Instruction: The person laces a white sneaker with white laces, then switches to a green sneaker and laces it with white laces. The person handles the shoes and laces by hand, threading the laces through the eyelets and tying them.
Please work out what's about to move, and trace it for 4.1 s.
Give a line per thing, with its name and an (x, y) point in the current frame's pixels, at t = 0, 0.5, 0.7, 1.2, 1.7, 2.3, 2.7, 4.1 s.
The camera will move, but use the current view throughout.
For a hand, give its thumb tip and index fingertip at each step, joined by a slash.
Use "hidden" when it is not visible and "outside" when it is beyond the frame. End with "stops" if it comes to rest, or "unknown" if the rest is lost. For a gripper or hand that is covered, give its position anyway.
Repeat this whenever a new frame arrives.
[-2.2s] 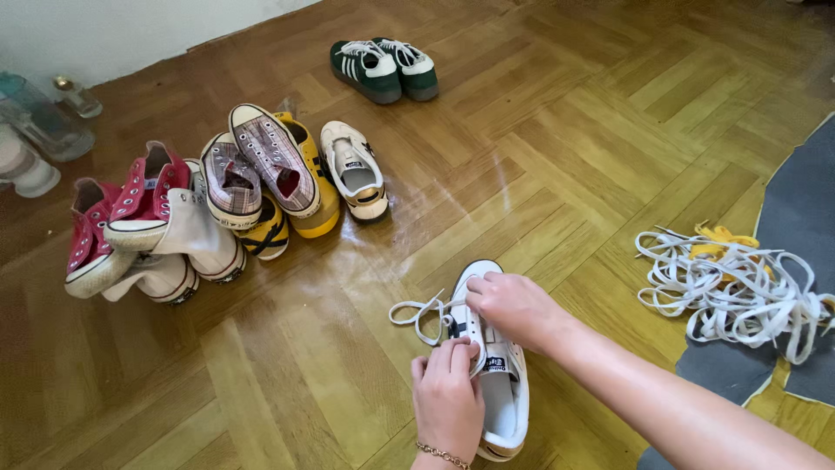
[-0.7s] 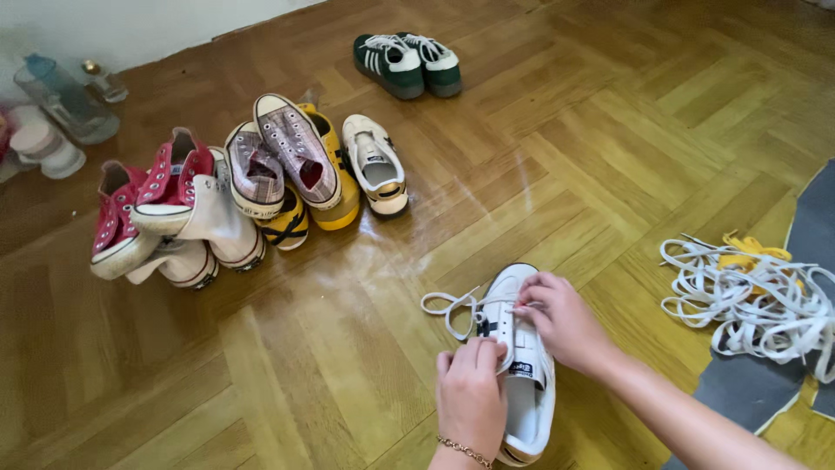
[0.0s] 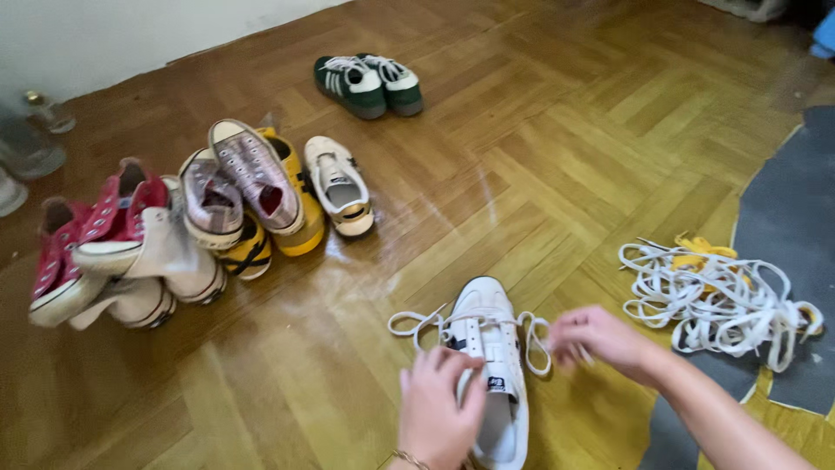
white sneaker with black stripes: (489, 371) (493, 372) (493, 372) (492, 387) (495, 384) (490, 383) (496, 384) (495, 374)
white shoelace: (480, 321) (498, 324) (502, 327) (518, 353) (517, 352) (528, 367) (530, 369) (459, 335)
left hand: (476, 384)/(477, 364) (477, 328)/(473, 322) (483, 347)/(471, 346) (490, 328)/(494, 327) (488, 310)/(483, 309) (493, 324)/(497, 316) (484, 316)/(495, 299) (452, 291)/(454, 292)
right hand: (556, 347)/(556, 358) (517, 331)/(518, 324) (512, 337)/(514, 332) (517, 345)/(528, 355) (507, 337)/(524, 319) (507, 334)/(517, 322) (502, 327)/(509, 317) (493, 324)/(508, 323)

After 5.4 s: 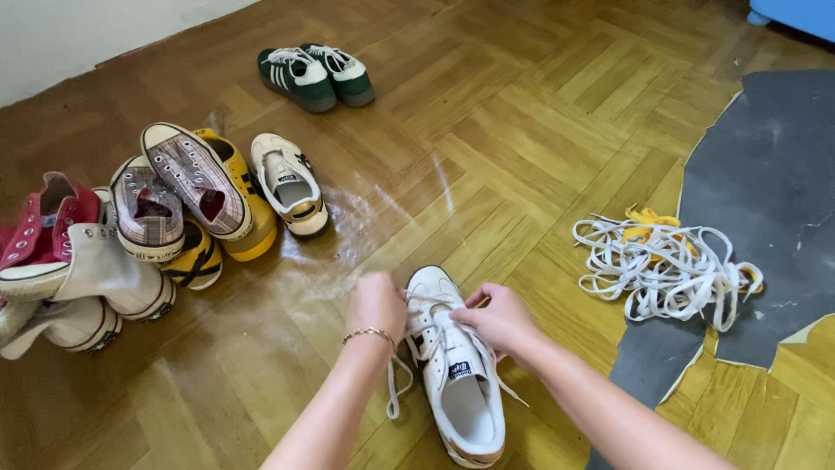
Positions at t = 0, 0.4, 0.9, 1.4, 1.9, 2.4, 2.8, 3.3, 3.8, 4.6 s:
white shoelace: (415, 320) (430, 336) (366, 306) (366, 305) (364, 304) (419, 322) (398, 319) (405, 335) (414, 330) (396, 332)
left hand: (401, 291)/(399, 285) (430, 298)/(433, 295) (436, 308)/(440, 304) (436, 302)/(443, 296) (427, 300)/(432, 281) (409, 280)/(406, 280) (382, 263)/(382, 260) (407, 304)/(409, 304) (414, 311)/(420, 307) (385, 300)/(385, 300)
right hand: (454, 317)/(468, 312) (456, 314)/(466, 310) (456, 314)/(470, 310) (457, 314)/(468, 309) (455, 312)/(467, 309) (450, 313)/(465, 310) (451, 313)/(467, 309) (448, 319)/(434, 301) stops

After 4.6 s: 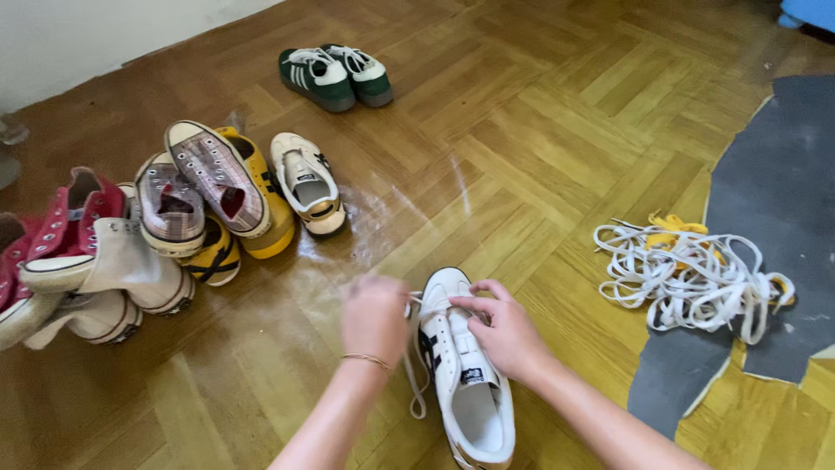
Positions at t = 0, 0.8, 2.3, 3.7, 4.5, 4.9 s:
white sneaker with black stripes: (467, 368) (465, 368) (464, 367) (449, 352) stops
white shoelace: (412, 333) (427, 323) (444, 321) (357, 295) (424, 328) (363, 302)
left hand: (402, 301)/(402, 300) (418, 308)/(422, 307) (423, 311)/(416, 309) (417, 303)/(417, 300) (421, 299)/(414, 284) (435, 304)/(433, 300)
right hand: (471, 321)/(452, 302) (448, 329)/(451, 347) (470, 317)/(471, 300) (458, 338)/(469, 292) (465, 326)/(461, 286) (462, 328)/(465, 285)

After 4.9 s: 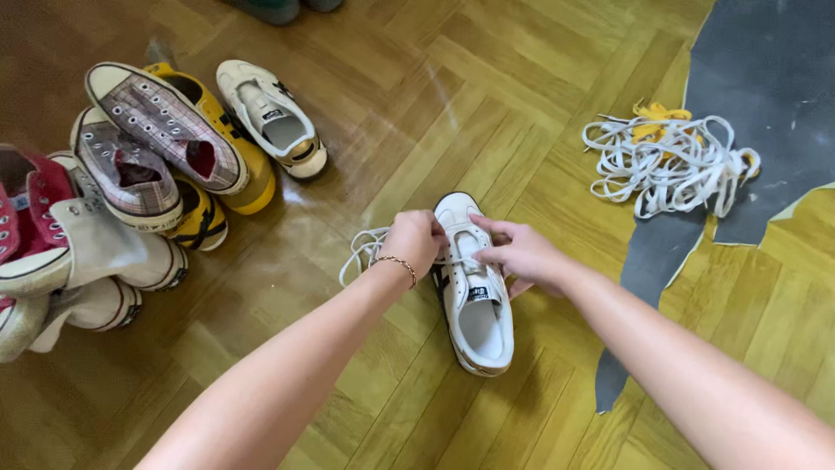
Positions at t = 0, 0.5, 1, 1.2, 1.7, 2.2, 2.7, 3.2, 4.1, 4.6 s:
white sneaker with black stripes: (472, 283) (472, 285) (471, 286) (470, 287) (470, 288) (467, 286) (472, 289) (471, 285) (380, 272) (380, 272)
white shoelace: (369, 251) (371, 249) (419, 243) (359, 248) (354, 251) (401, 253) (400, 255) (389, 246) (615, 135) (710, 136)
left hand: (442, 240)/(439, 236) (437, 241)/(437, 234) (402, 231)/(401, 233) (435, 235)/(439, 224) (418, 228)/(425, 222) (410, 221)/(413, 215) (409, 209)/(400, 211) (380, 263)/(379, 238) (592, 145)/(590, 110) (549, 187)/(571, 188)
right hand: (478, 261)/(471, 217) (476, 260)/(471, 219) (476, 257)/(472, 215) (477, 261)/(472, 220) (472, 263)/(472, 221) (473, 262)/(472, 221) (472, 263)/(470, 220) (476, 256)/(475, 216) (659, 165)/(646, 174) (615, 220)/(601, 226)

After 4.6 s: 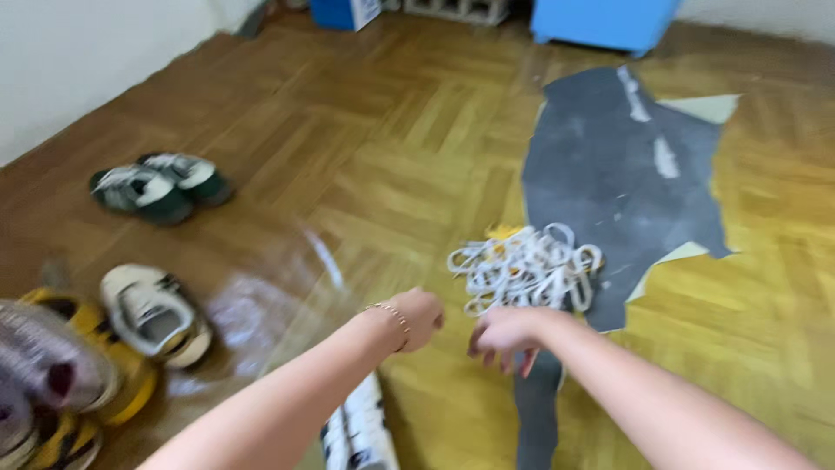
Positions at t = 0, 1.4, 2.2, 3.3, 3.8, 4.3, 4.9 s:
white sneaker with black stripes: (359, 431) (383, 337) outside stops
green sneaker with white stripes: (140, 195) (140, 195) (140, 195) (298, 273) (336, 348) (310, 368) (294, 359)
green sneaker with white stripes: (190, 178) (190, 178) (190, 178) (389, 310) (405, 366) (388, 378) (372, 363)
left hand: (415, 332)/(438, 326) (406, 331)/(378, 301) (365, 318)/(358, 280) (353, 339)/(333, 308) (360, 437)/(366, 427) (348, 454)/(338, 440) (333, 443)/(326, 433)
right hand: (475, 353)/(472, 356) (414, 324)/(405, 301) (473, 295)/(447, 269) (412, 378)/(399, 351) (426, 460)/(405, 443) outside/(386, 457) (387, 453)/(367, 443)

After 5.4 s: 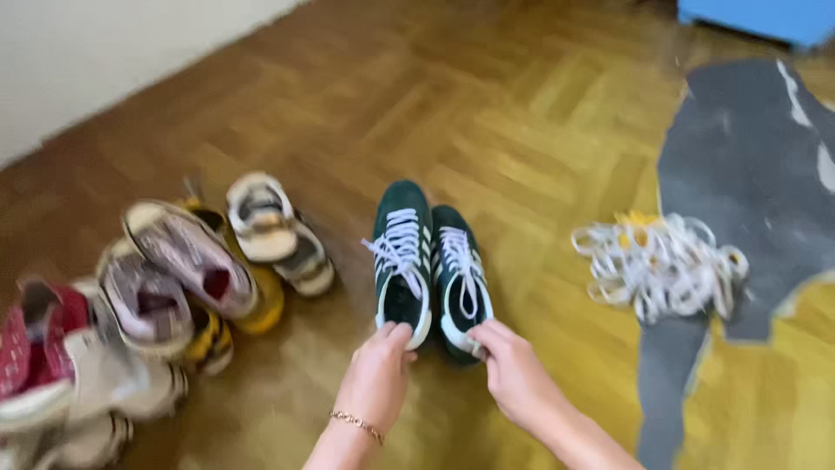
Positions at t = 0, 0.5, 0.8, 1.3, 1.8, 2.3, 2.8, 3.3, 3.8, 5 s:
green sneaker with white stripes: (402, 264) (368, 272) (365, 288) (292, 347) (268, 361) (272, 364) (252, 385) stops
green sneaker with white stripes: (461, 279) (469, 295) (469, 302) (466, 317) (459, 321) (457, 320) (439, 330) stops
left hand: (401, 350)/(404, 347) (380, 356)/(376, 354) (376, 363)/(370, 346) (295, 431)/(280, 415) (282, 444)/(265, 425) (286, 436)/(267, 423) (422, 343)/(409, 326) (432, 324)/(436, 306) (427, 331)/(428, 295) (443, 326)/(441, 317)
right hand: (489, 353)/(469, 341) (489, 364)/(474, 352) (463, 384)/(468, 345) (470, 398)/(474, 384) (463, 405)/(459, 369) (464, 395)/(464, 367) (459, 347)/(465, 325) (467, 332)/(457, 314) (444, 304)/(448, 303) (454, 325)/(453, 310)

